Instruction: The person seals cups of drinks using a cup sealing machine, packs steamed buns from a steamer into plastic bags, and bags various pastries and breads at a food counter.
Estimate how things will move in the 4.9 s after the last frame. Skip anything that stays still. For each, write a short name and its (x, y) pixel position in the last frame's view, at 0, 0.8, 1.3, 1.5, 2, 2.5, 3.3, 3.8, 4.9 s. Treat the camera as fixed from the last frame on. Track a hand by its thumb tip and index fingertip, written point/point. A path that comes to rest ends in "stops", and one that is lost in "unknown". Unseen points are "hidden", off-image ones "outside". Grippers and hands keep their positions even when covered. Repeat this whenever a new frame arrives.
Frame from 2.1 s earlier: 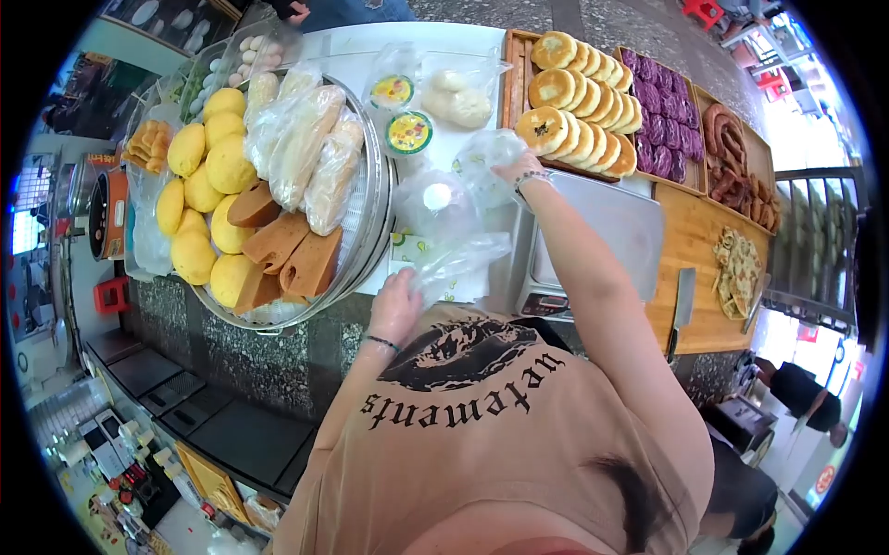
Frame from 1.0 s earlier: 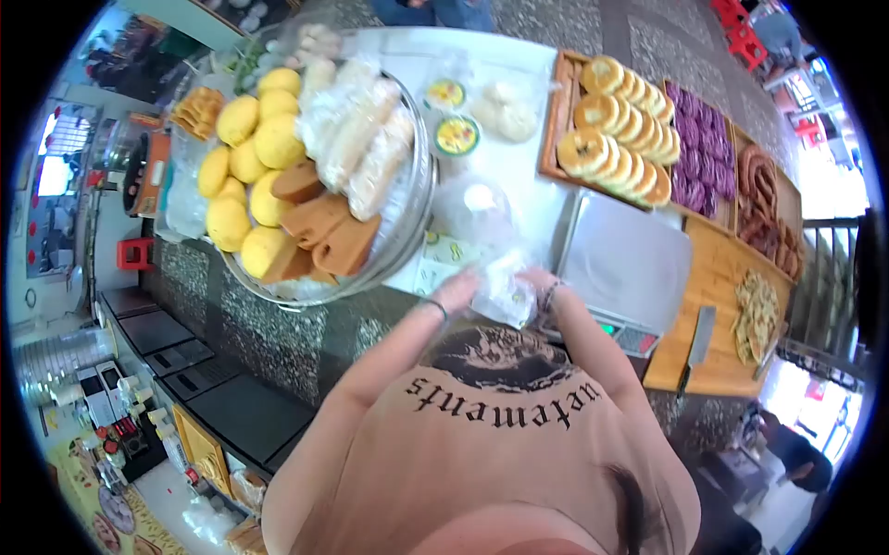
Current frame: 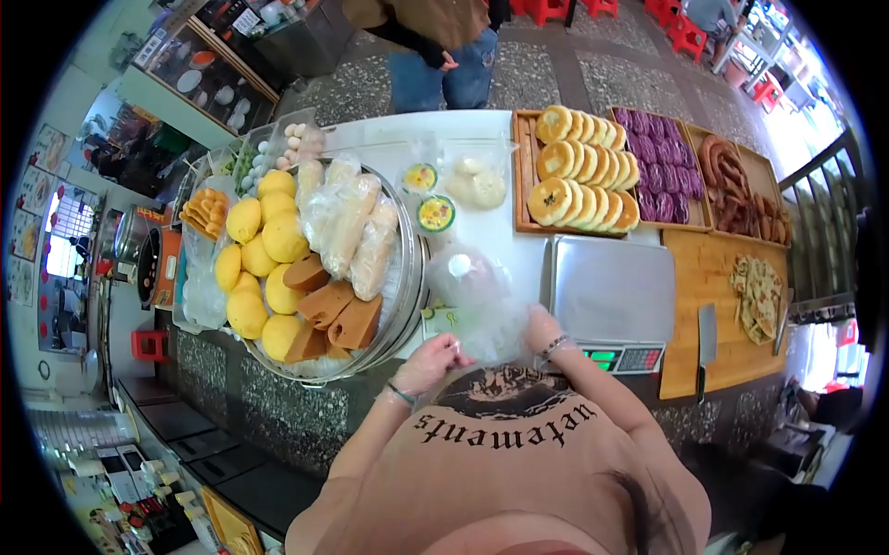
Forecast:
clear plastic carrier bag: (490, 327) (512, 233) (501, 237) (489, 236) stops
plastic bag of white steamed buns: (476, 182) (476, 182) (476, 182) (476, 182) (476, 182) (476, 182) (476, 182) (477, 181) (551, 217)
left hand: (452, 354)/(458, 356) (481, 205)/(493, 189) (455, 208)/(456, 210) (449, 215)/(443, 210) (536, 316)/(529, 275) (546, 343)/(543, 304) (387, 305)/(387, 279) (417, 286)/(419, 261) (439, 273)/(445, 246)
right hand: (522, 323)/(519, 311) (555, 266)/(579, 235) (517, 288)/(532, 260) (548, 303)/(566, 275) (557, 350)/(569, 312) (510, 384)/(497, 357) (497, 147)/(515, 149) (498, 164)/(500, 169) (594, 188)/(588, 190)

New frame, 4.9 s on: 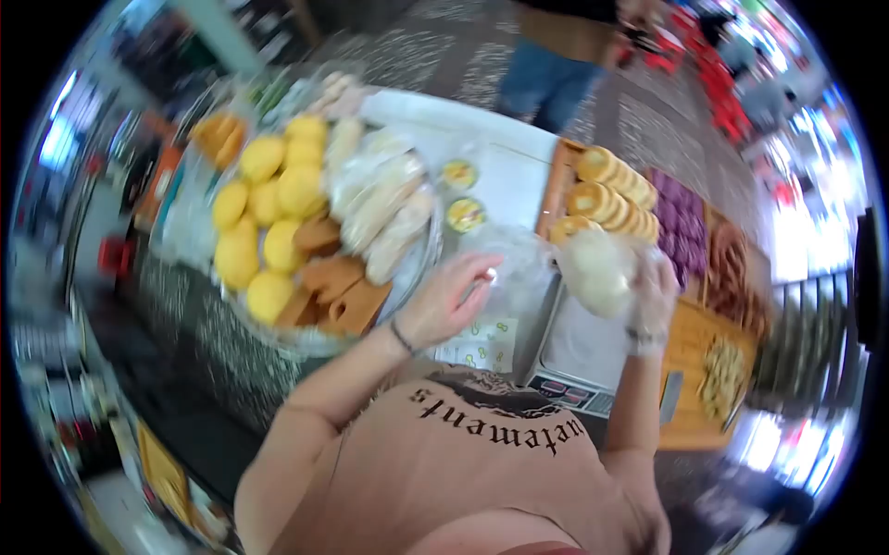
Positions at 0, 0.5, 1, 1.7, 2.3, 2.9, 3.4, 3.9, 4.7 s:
plastic bag of white steamed buns: (600, 271) (575, 328) (609, 361) (608, 361) (591, 343) (581, 342) (585, 343) (581, 343) (558, 260)
left hand: (486, 292)/(500, 268) (601, 370)/(609, 340) (615, 357)/(615, 347) (635, 358)/(633, 350) (628, 318)/(627, 323) (605, 328)/(610, 326) (615, 330)/(605, 332) (604, 340)/(599, 339) (480, 227)/(475, 208)
right hand: (642, 256)/(634, 255) (609, 336)/(608, 336) (648, 355)/(638, 362) (637, 356)/(645, 350) (643, 334)/(634, 339) (632, 321)/(626, 309) (625, 331)/(617, 333) (614, 341)/(615, 322) (584, 271)/(580, 269)

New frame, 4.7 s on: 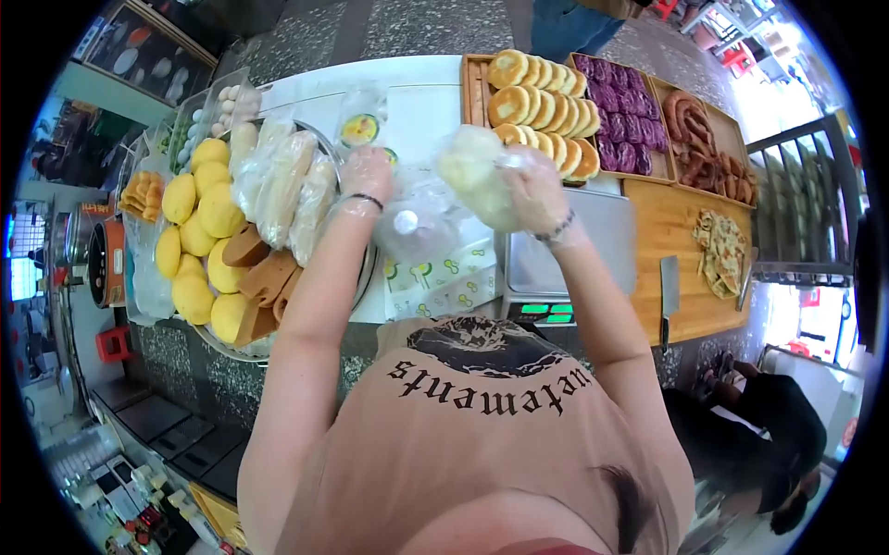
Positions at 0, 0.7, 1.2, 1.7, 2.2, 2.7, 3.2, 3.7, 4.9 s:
plastic bag of white steamed buns: (482, 176) (439, 188) (446, 191) stops
left hand: (389, 172)/(378, 155) (386, 177)/(380, 176) (503, 299)/(517, 259) (678, 423)/(675, 427) (692, 359)/(693, 367) (690, 316)/(691, 310) (718, 332)/(716, 320) (700, 312)/(700, 308) (732, 346)/(731, 345)
right hand: (498, 178)/(497, 178) (464, 197)/(470, 177) (498, 339)/(496, 334) (656, 423)/(649, 415) (690, 371)/(684, 379) (754, 330)/(755, 307) (699, 364)/(689, 351) (707, 366)/(704, 360) (762, 398)/(758, 398)

